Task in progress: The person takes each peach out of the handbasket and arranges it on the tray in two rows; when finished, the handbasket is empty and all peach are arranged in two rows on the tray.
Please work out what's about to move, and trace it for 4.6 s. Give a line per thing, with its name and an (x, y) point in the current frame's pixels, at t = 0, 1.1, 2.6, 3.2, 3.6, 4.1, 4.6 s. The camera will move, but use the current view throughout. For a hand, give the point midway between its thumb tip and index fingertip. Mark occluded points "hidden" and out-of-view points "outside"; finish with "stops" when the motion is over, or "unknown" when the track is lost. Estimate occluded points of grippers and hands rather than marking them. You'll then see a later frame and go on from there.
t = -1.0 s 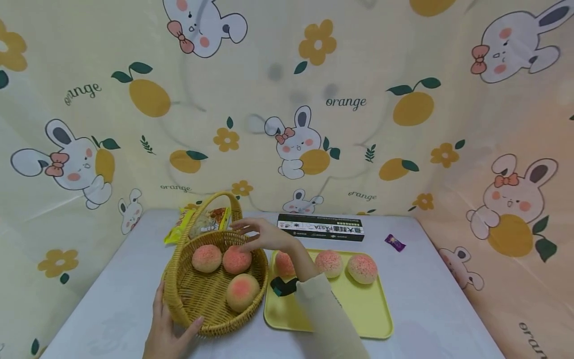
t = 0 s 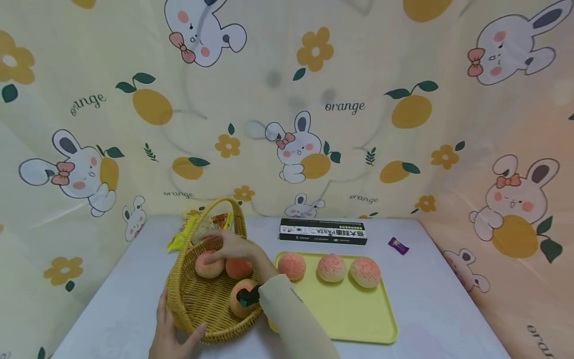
pink speckled peach: (209, 265) (209, 265) (199, 278) (212, 257) (231, 247) (256, 252) (285, 270)
left hand: (198, 300) (205, 309) (204, 307) (205, 311) (205, 308) (205, 314) (206, 313)
right hand: (205, 249) (200, 261) (199, 277) (213, 253) (233, 243) (262, 246) (289, 265)

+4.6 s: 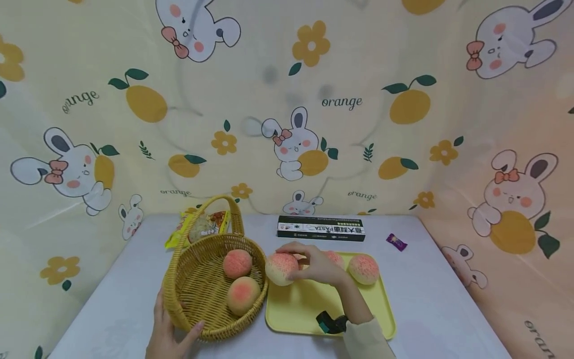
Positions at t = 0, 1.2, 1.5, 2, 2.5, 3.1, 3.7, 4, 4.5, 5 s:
pink speckled peach: (282, 268) (291, 301) (292, 303) (291, 305) stops
left hand: (203, 312) (202, 309) (202, 308) (201, 303) (197, 299) unknown
right hand: (286, 263) (294, 299) (294, 301) (294, 302) (296, 297) (278, 282) (241, 268) (237, 263) (239, 278) (240, 291)

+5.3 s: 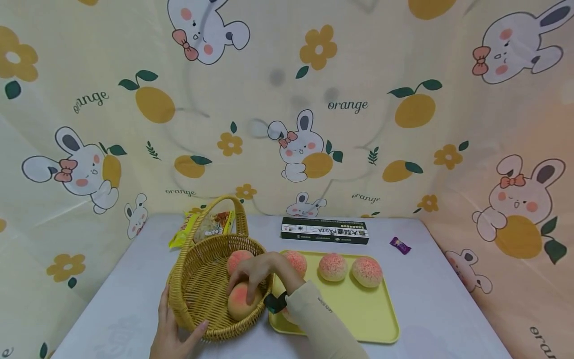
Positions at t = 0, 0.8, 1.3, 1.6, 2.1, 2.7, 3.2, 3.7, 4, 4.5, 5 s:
yellow peach with red blush: (244, 300) (241, 302) (239, 295) (242, 282) (269, 271) (304, 272) (322, 278) (332, 290) (336, 297) (337, 305) (339, 308)
right hand: (243, 299) (241, 301) (239, 292) (243, 278) (269, 264) (305, 266) (324, 272) (333, 283) (337, 289) (338, 297) (339, 301)

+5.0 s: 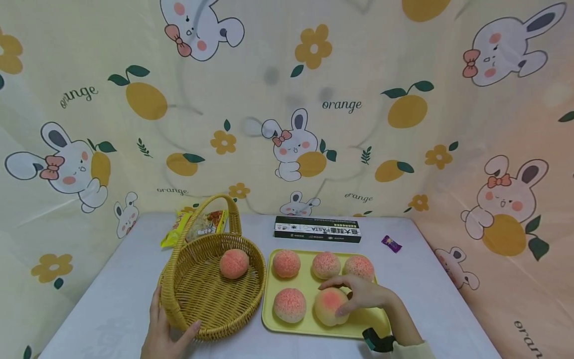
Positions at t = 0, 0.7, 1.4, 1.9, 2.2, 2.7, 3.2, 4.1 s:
right hand: (332, 299) (334, 302) (330, 290) (310, 267) (293, 260) (259, 252) (236, 253) (230, 257)

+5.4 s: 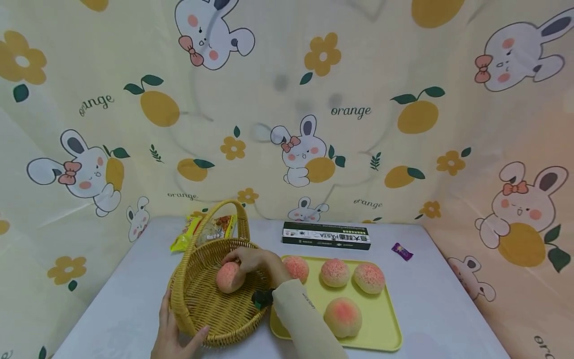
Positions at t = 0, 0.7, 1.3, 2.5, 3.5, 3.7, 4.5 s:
pink speckled peach: (231, 277) (230, 273) (244, 255) (330, 269) (381, 309) (382, 315) (381, 321)
right hand: (232, 273) (233, 269) (245, 251) (332, 263) (386, 301) (387, 307) (384, 311)

